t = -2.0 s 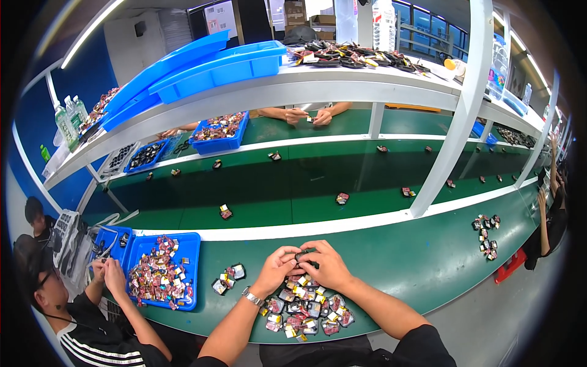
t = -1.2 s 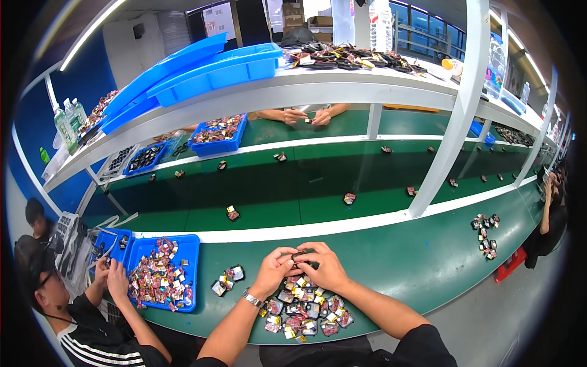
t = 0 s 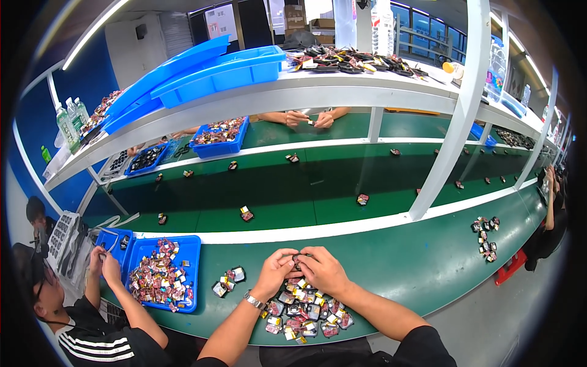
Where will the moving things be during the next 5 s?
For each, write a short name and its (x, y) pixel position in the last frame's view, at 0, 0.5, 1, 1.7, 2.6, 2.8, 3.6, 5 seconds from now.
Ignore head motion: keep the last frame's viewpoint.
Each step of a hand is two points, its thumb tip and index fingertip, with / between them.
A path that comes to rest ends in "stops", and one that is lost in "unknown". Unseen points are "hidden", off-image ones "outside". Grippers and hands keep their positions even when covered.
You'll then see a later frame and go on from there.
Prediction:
small black casing with circuit board and battery: (297, 261) (296, 262) (301, 261) (297, 261) (302, 264) (302, 264) (307, 261) (344, 208)
small black casing with circuit board and battery: (247, 215) (247, 215) (247, 215) (247, 215) (247, 215) (247, 215) (247, 215) (288, 269)
right hand: (302, 265)/(300, 259) (300, 264)/(300, 257) (303, 261)/(303, 255) (301, 266)/(300, 261) (301, 267)/(301, 259) (300, 266)/(301, 258) (301, 261)/(303, 255) (303, 269)/(293, 248)

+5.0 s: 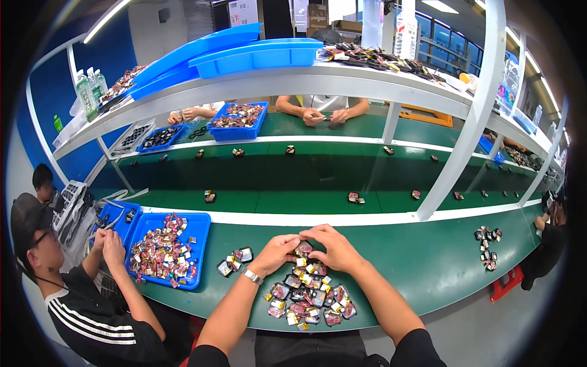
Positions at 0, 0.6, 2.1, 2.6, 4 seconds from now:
small black casing with circuit board and battery: (304, 249) (313, 243) (313, 241) (314, 239) (310, 243)
right hand: (313, 256)/(305, 233) (314, 254)/(314, 247) (307, 249)/(305, 243) stops

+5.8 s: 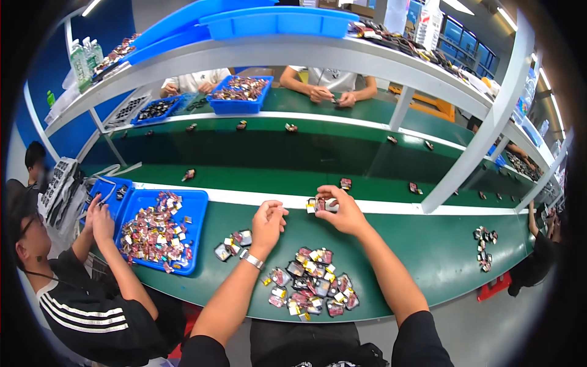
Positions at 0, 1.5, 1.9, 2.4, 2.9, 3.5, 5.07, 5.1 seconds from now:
small black casing with circuit board and battery: (321, 206) (337, 232) (339, 230) (337, 229) (336, 228) (335, 227) (327, 224) (329, 224)
left hand: (284, 209)/(286, 206) (308, 233)/(313, 222) (306, 229)/(312, 221) (306, 229)/(311, 222) (305, 229)/(310, 221) (304, 228)/(307, 220) (294, 220)/(295, 209) (294, 220)/(294, 208)
right hand: (317, 213)/(319, 189) (317, 239)/(317, 235) (314, 237)/(314, 233) (314, 236)/(312, 230) (313, 237)/(310, 229) (317, 234)/(315, 227) (304, 232)/(307, 221) (303, 232)/(306, 222)

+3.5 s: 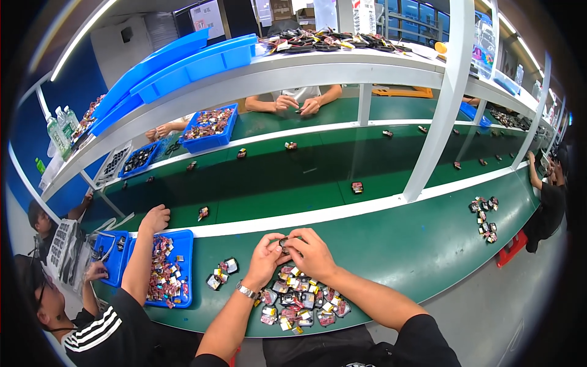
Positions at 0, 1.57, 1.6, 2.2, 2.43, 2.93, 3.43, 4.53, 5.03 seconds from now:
small black casing with circuit board and battery: (285, 245) (275, 237) (277, 236) (323, 190) (373, 182) stops
left hand: (280, 246)/(282, 237) (271, 240)/(270, 229) (270, 240)/(269, 229) (278, 237)/(281, 233) (261, 237)/(264, 235) (269, 228)/(269, 228) (287, 216)/(292, 214) (300, 234)/(299, 226) (302, 231)/(305, 220)
right hand: (292, 249)/(288, 243) (281, 250)/(280, 239) (280, 250)/(279, 240) (312, 194)/(318, 177) (259, 209)/(263, 193) (241, 200)/(247, 192) (313, 216)/(311, 198) (301, 239)/(301, 233) (296, 238)/(294, 235)

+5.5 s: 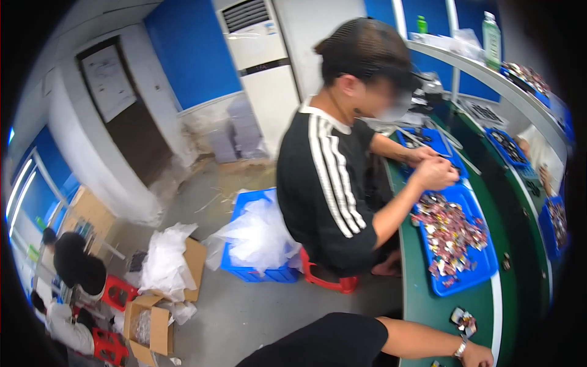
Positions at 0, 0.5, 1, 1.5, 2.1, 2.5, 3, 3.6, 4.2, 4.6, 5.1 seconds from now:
small black casing with circuit board and battery: hidden outside (483, 366) (482, 366) (484, 357) (483, 356) (484, 363) stops
left hand: outside (473, 366)/outside (474, 359)/(483, 359) (475, 358)/(483, 356) (479, 345)/(483, 343) (481, 344)/(487, 338) (480, 353)/(484, 353) (480, 353)/(486, 352) (480, 354)/(485, 352) (481, 351)/(486, 350) (478, 356)/(483, 356)
right hand: outside outside outside/(478, 366) (473, 366)/(479, 361) (476, 355)/(481, 351) (474, 357)/(479, 353) (473, 366)/(482, 360) (475, 366)/(484, 364) stops

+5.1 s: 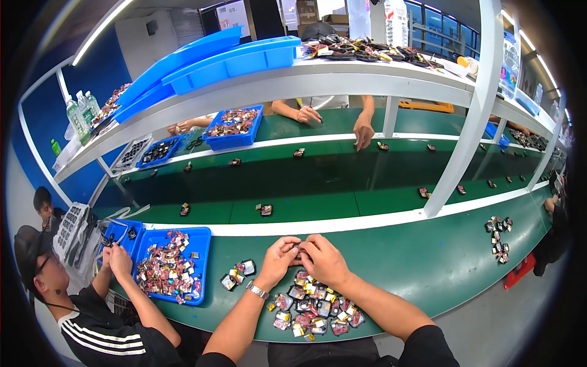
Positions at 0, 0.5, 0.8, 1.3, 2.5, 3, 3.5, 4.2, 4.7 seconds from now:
small black casing with circuit board and battery: (298, 250) (300, 249) (301, 250) (300, 248) (305, 250) (327, 223) (358, 198) stops
small black casing with circuit board and battery: (265, 210) (265, 210) (265, 210) (265, 210) (265, 210) (265, 210) (284, 209) (283, 268) (295, 257)
left hand: (296, 249)/(299, 241) (296, 249)/(300, 241) (298, 250)/(301, 242) (296, 252)/(301, 241) (293, 253)/(295, 245) (287, 250)/(287, 237) (296, 248)/(301, 242) (303, 251)/(314, 249) (303, 255)/(309, 246)
right hand: (304, 253)/(304, 247) (304, 252)/(306, 247) (305, 252)/(304, 246) (305, 255)/(305, 248) (304, 252)/(305, 245) (332, 217)/(332, 214) (301, 213)/(317, 201) (315, 272)/(308, 238) (315, 263)/(310, 255)

